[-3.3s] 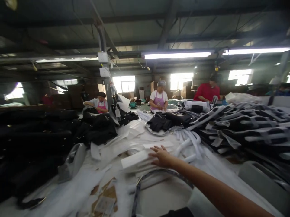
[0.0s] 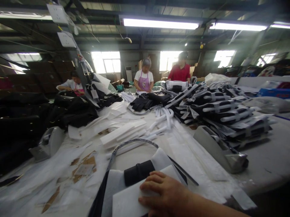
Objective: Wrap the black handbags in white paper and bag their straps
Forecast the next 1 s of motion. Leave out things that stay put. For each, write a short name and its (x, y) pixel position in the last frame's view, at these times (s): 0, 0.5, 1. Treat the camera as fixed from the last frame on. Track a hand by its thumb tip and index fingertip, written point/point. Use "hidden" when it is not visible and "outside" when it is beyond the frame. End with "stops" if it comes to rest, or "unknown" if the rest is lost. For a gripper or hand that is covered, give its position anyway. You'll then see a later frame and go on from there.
right hand: outside/(140, 202) outside/(140, 205) outside/(144, 210)

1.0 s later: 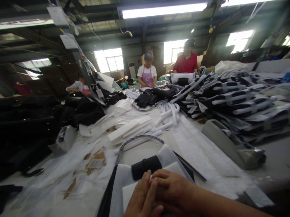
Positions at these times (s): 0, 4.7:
right hand: (157, 210)/(150, 201) (148, 146)/(150, 143)

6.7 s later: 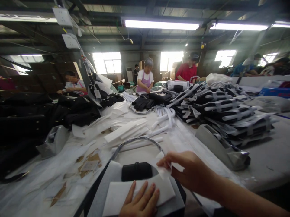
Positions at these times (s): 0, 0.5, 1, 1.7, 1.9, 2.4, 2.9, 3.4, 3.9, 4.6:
translucent white paper strip: (164, 169) (165, 181) (166, 192) (163, 194) (163, 199) (162, 207) (164, 197) outside outside outside
left hand: (153, 204)/(158, 192) (153, 205)/(155, 192) (157, 216)/(162, 198) (155, 214)/(162, 197) (152, 211)/(163, 195) outside/(163, 196) (151, 209)/(161, 194) (153, 208)/(162, 193) (153, 208)/(161, 193) outside/(164, 197)

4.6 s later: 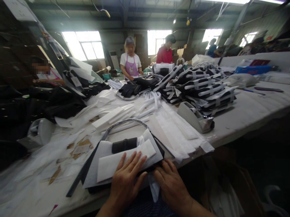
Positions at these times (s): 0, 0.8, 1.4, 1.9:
translucent white paper strip: (153, 178) (150, 178) (147, 172) (144, 166)
right hand: (159, 178)/(151, 175) (161, 191)/(157, 197) (158, 187)/(156, 195) (153, 167)/(149, 173)

